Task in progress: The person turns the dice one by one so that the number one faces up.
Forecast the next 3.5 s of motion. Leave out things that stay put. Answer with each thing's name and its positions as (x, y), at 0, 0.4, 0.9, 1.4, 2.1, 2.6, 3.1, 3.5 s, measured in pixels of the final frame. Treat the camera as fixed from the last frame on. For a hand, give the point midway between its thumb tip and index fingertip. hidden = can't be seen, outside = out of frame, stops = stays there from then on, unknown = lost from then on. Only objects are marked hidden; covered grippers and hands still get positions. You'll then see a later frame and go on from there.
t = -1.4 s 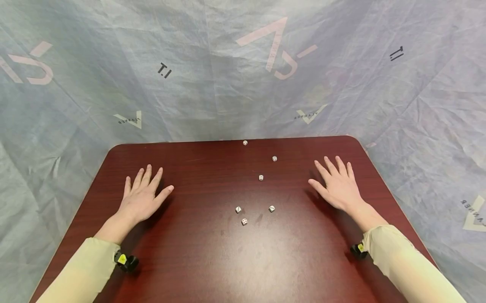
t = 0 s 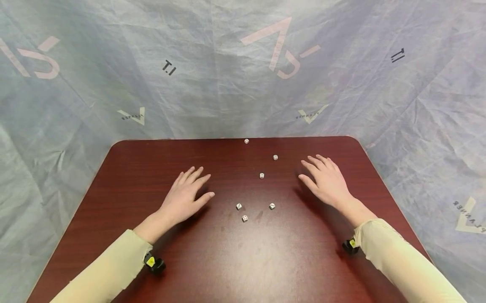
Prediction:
left hand: (212, 185) (231, 202) (237, 210) stops
right hand: (302, 169) (295, 173) (293, 177) unknown

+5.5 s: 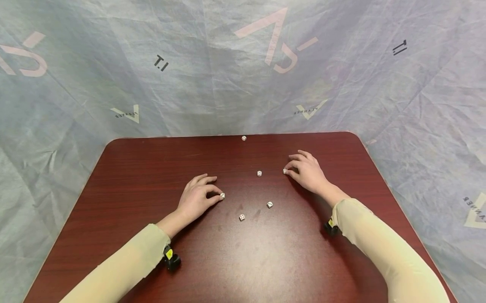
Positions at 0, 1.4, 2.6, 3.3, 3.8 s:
small white die: (286, 171) (285, 171) (285, 171) (287, 161) (281, 169)
right hand: (286, 172) (287, 171) (287, 171) (289, 162) (285, 170)

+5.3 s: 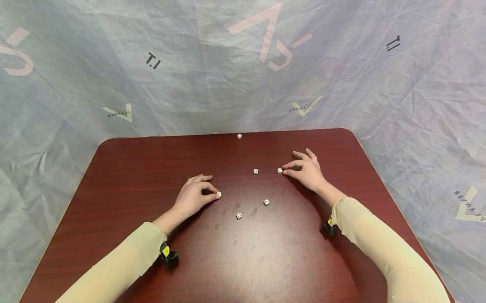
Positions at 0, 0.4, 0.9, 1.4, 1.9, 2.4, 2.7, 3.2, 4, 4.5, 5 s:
small white die: (279, 171) (280, 170) (280, 170) (279, 170) (280, 171) (280, 171) (280, 164) (284, 149) (278, 166) stops
right hand: (285, 171) (284, 171) (283, 171) (282, 171) (282, 172) (282, 172) (282, 165) (286, 150) (281, 167) stops

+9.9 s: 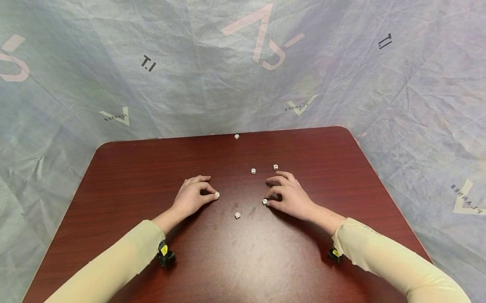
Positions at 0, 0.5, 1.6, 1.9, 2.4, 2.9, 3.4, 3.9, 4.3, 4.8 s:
small white die: (264, 201) (264, 201) (279, 177) (281, 174) (280, 179) (279, 180) (279, 180) (279, 180) (279, 180) (278, 171)
right hand: (267, 202) (266, 203) (282, 179) (284, 176) (282, 180) (281, 181) (281, 181) (281, 182) (281, 182) (282, 173)

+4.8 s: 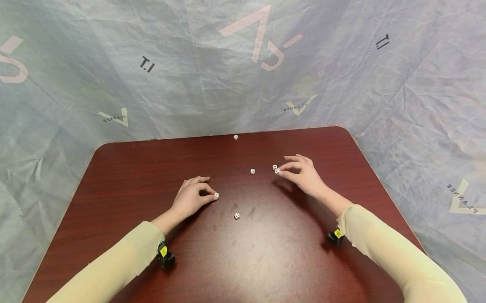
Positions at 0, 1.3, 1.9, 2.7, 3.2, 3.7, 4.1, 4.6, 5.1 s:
small white die: (277, 171) (274, 179) stops
right hand: (280, 173) (278, 181) (277, 182) (279, 183) (280, 181) (283, 179) (279, 182) stops

